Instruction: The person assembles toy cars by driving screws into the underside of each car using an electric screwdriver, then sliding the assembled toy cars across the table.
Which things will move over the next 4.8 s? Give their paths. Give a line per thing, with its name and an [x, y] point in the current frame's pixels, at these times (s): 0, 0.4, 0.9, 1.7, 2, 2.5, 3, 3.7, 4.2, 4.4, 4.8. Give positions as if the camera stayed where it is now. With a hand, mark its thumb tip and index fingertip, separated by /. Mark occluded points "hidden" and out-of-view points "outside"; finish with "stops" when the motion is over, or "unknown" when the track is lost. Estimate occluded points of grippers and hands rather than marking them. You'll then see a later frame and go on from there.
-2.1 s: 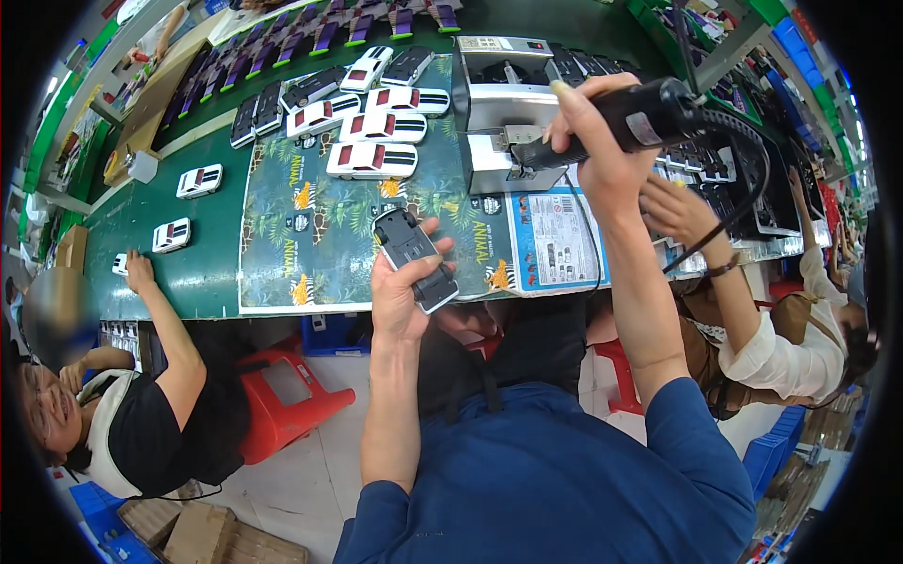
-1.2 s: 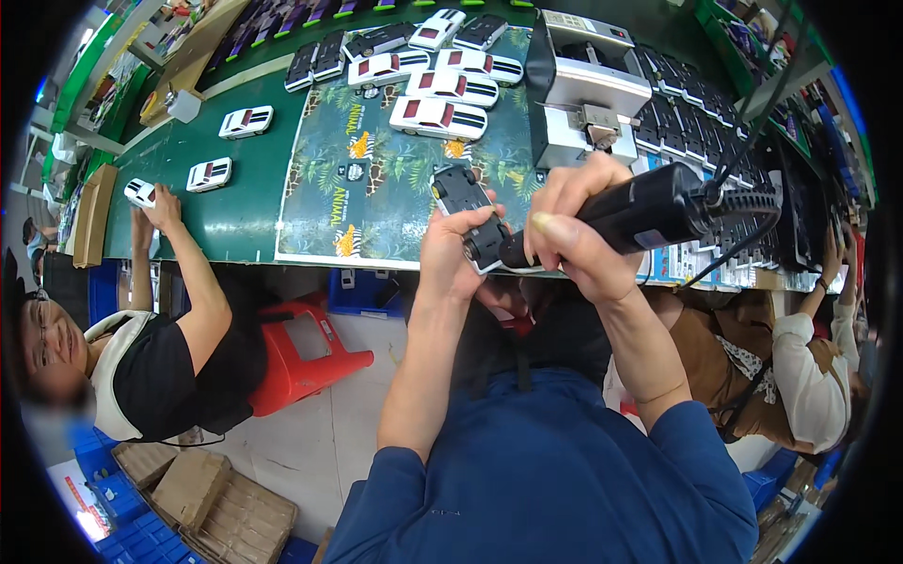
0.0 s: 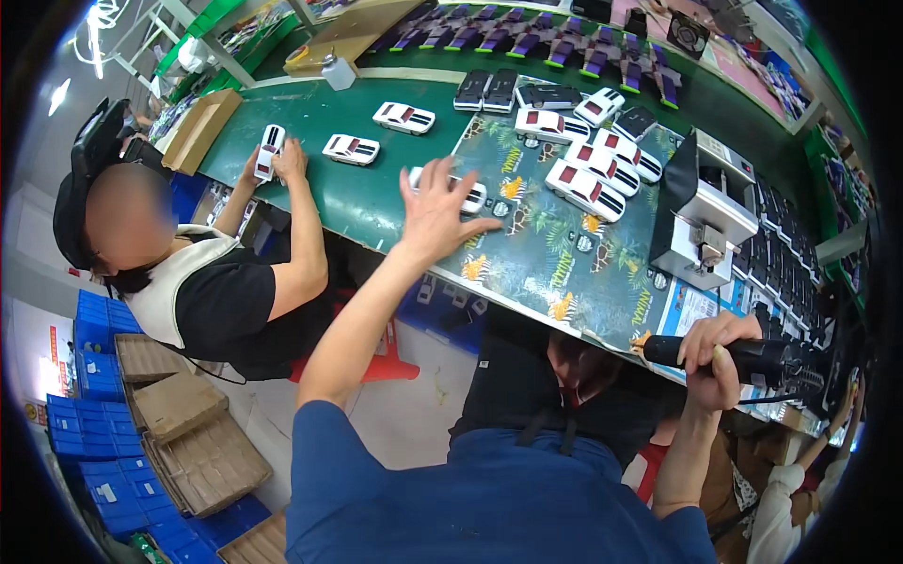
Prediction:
black electric screwdriver: [734, 358] [710, 348] [756, 414] [770, 446] [771, 417] [805, 304] [785, 261] [770, 322] [767, 321] stops
white toy car with black underside: [447, 189] [375, 156] hidden hidden hidden hidden hidden hidden hidden hidden hidden
white toy car with black underside: hidden hidden [779, 334] [758, 351] [655, 327] [660, 307] [669, 299] [652, 317] [664, 312] [665, 310] [666, 301]
left hand: [500, 228]/[485, 180] [400, 175]/[398, 150] [613, 298]/[623, 283] [759, 353]/[754, 314] [671, 293]/[676, 289] [648, 287]/[650, 280] [647, 291]/[647, 284] [670, 307]/[669, 297] [663, 304]/[665, 298] stops
right hand: [717, 355]/[725, 338] [710, 338]/[714, 324] [739, 426]/[752, 406] [774, 460]/[781, 438] [781, 431]/[785, 408] [801, 276]/[805, 270] [755, 220]/[762, 230] [806, 315]/[803, 310] [765, 297]/[769, 291] [745, 293]/[758, 291] [755, 300]/[760, 289]

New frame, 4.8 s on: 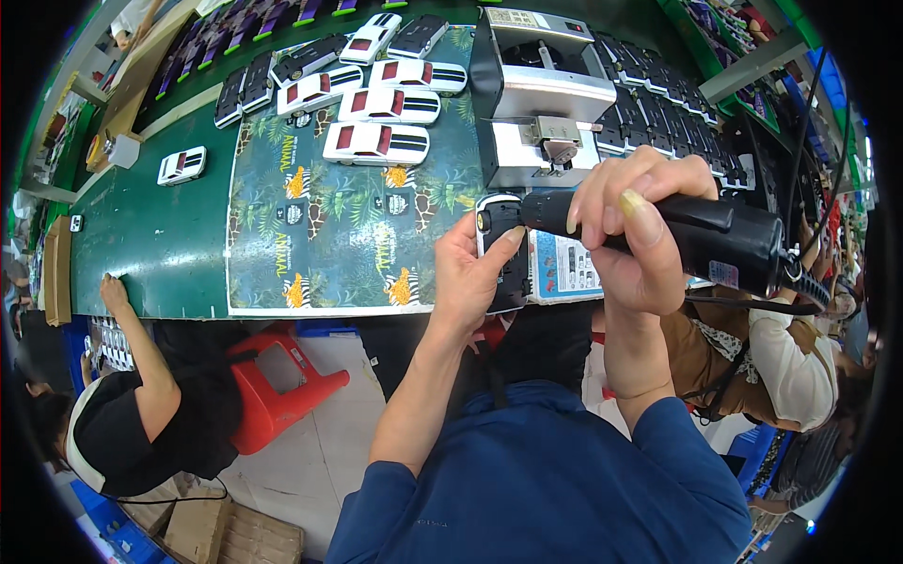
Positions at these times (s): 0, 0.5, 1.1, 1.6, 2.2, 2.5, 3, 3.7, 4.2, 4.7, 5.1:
black electric screwdriver: [660, 233] [658, 243] [641, 223] [670, 230] [670, 129] [680, 237] [632, 273] [616, 293] [665, 292] [707, 324] [761, 353]
white toy car with black underside: [501, 252] [488, 230] [488, 220] [533, 261] [508, 278] [488, 288] [490, 301] [456, 346] [199, 254] [75, 278] hidden
left hand: [521, 232]/[521, 217] [525, 235]/[525, 220] [522, 238]/[521, 220] [512, 234]/[510, 215] [481, 253]/[457, 200] [486, 243]/[462, 195] [483, 242]/[466, 196] [490, 221]/[487, 202] [265, 268]/[247, 194] [534, 259]/[524, 227] [668, 213]/[624, 178]
right hand: [640, 211]/[644, 190] [644, 259]/[661, 221] [598, 230]/[632, 210] [656, 223]/[672, 204] [607, 96]/[626, 108] [665, 211]/[655, 203] [557, 274]/[581, 268] [567, 307]/[583, 285] [667, 291]/[668, 265] [697, 342]/[706, 309] [742, 376]/[756, 349]

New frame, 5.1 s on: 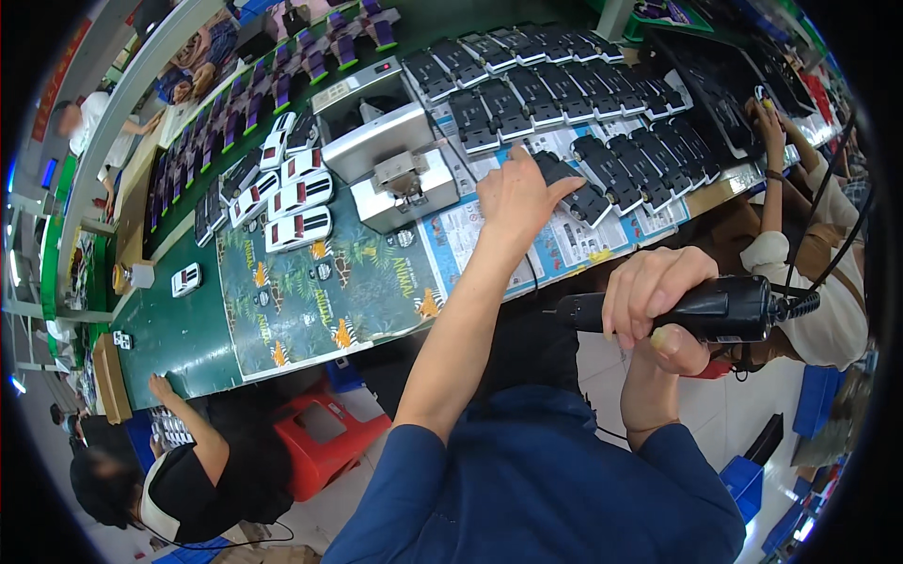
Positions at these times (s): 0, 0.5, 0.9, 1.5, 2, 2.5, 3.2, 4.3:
black electric screwdriver: [674, 309] [636, 248] [416, 150] [393, 236] [390, 258] [406, 266] [406, 139] [378, 297]
white toy car with black underside: [571, 188] [400, 283] [319, 321] [312, 332] [306, 332] [305, 331] [315, 317] [279, 335]
left hand: [578, 178]/[521, 165] [440, 248]/[438, 240] [385, 274]/[390, 271] [403, 275]/[407, 263] [421, 290]/[408, 269] [422, 290]/[411, 268] [404, 293]/[387, 255] [393, 284]/[387, 260]
right hand: [650, 347]/[663, 306] [660, 252]/[655, 207] [343, 158]/[364, 147] [365, 215]/[374, 197] [338, 274]/[358, 255] [352, 277]/[374, 258] [334, 151]/[355, 148] [354, 313]/[367, 295]

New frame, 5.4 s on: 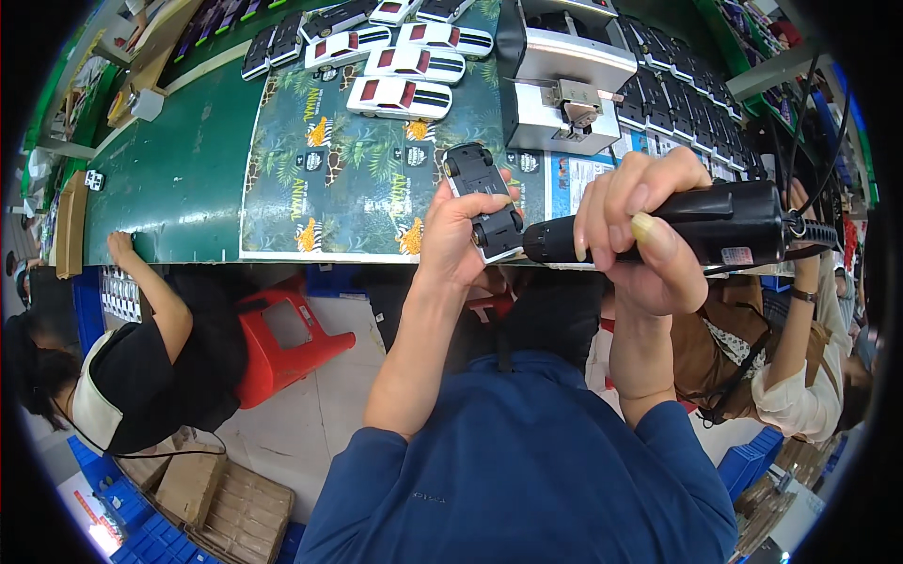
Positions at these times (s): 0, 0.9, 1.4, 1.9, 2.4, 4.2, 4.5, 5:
black electric screwdriver: [663, 228] [626, 258] [682, 274] [726, 294] [761, 326] [647, 142] [639, 156] [677, 163]
white toy car with black underside: [484, 202] [427, 208] [273, 173] [154, 95] hidden hidden hidden hidden
white toy car with black underside: hidden hidden hidden [724, 190] [708, 202] [551, 211] [553, 206] [578, 214]
left hand: [500, 201]/[487, 166] [510, 188]/[506, 161] [351, 206]/[337, 138] [565, 203]/[561, 176] [681, 203]/[660, 158] [523, 206]/[516, 188] stops
right hand: [643, 231]/[641, 199] [599, 281]/[614, 248] [667, 283]/[674, 257] [709, 312]/[709, 265] [753, 341]/[752, 304] [547, 119]/[575, 127] [530, 139]/[567, 141] [602, 132]/[622, 134]

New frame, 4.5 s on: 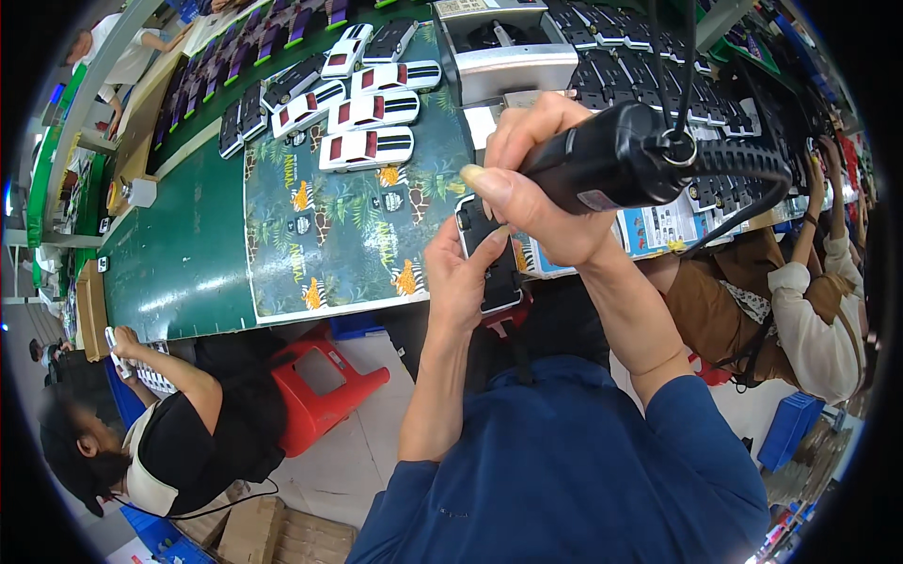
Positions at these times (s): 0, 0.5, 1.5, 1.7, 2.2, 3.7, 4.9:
black electric screwdriver: [586, 164] [623, 163] [650, 230] [624, 237] [605, 252] [742, 289] [629, 94]
white toy car with black underside: [488, 254] [505, 261] [453, 273] [455, 277] [449, 269] [150, 292] hidden
white toy car with black underside: [692, 169] [692, 169] [692, 169] [692, 169] [692, 169] [692, 169] [475, 256]
left hand: [505, 230]/[496, 213] [503, 229]/[493, 209] [480, 231]/[456, 196] [480, 230]/[458, 196] [473, 215]/[464, 195] [628, 225]/[614, 187] [470, 222]/[475, 215]
right hand: [473, 178]/[509, 170] [534, 157]/[559, 149] [613, 218]/[616, 213] [544, 244]/[565, 231] [511, 276]/[544, 255] [725, 311]/[732, 273] [576, 48]/[596, 51]

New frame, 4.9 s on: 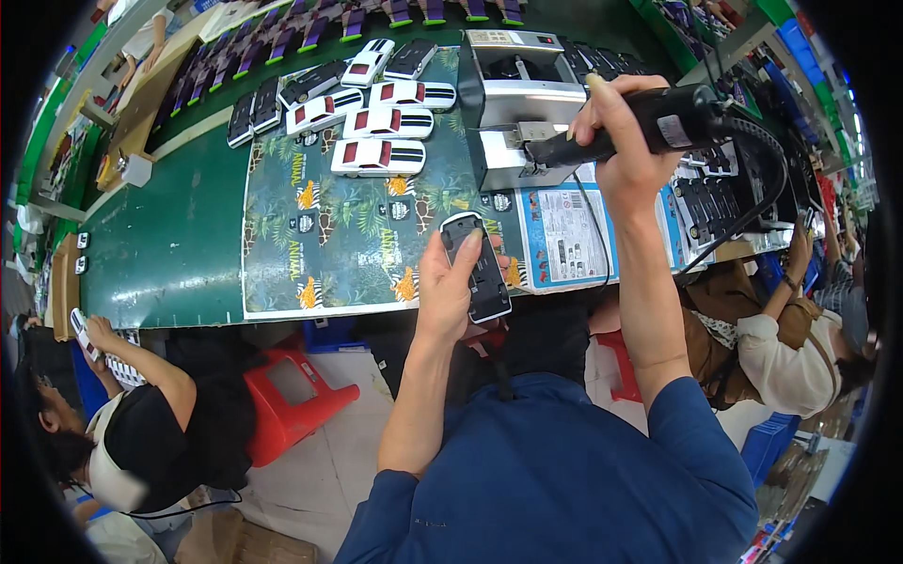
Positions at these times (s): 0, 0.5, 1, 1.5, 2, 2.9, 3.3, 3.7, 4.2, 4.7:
black electric screwdriver: [632, 130] [625, 172] [576, 198] [571, 192] [636, 178] [680, 144] [627, 110] [640, 171] [598, 258] [593, 267]
white toy car with black underside: [476, 268] [469, 272] [466, 277] [466, 278] [423, 305] [462, 260] [465, 254] [456, 261] [452, 260] [450, 254]
left hand: [473, 236]/[475, 231] [498, 244]/[494, 230] [501, 250]/[491, 236] [497, 257]/[489, 237] [481, 236]/[467, 215] [474, 252]/[459, 216] [477, 253]/[454, 204] [477, 254]/[454, 207] [473, 250]/[454, 209] [466, 238]/[455, 207]
right hand: [594, 89]/[610, 92] [629, 133]/[621, 129] [493, 196]/[517, 190] [494, 194]/[521, 190] [671, 157]/[659, 147] [667, 103]/[668, 93] [572, 80]/[582, 91] [625, 136]/[617, 136] [557, 254]/[563, 240] [533, 274]/[553, 259]

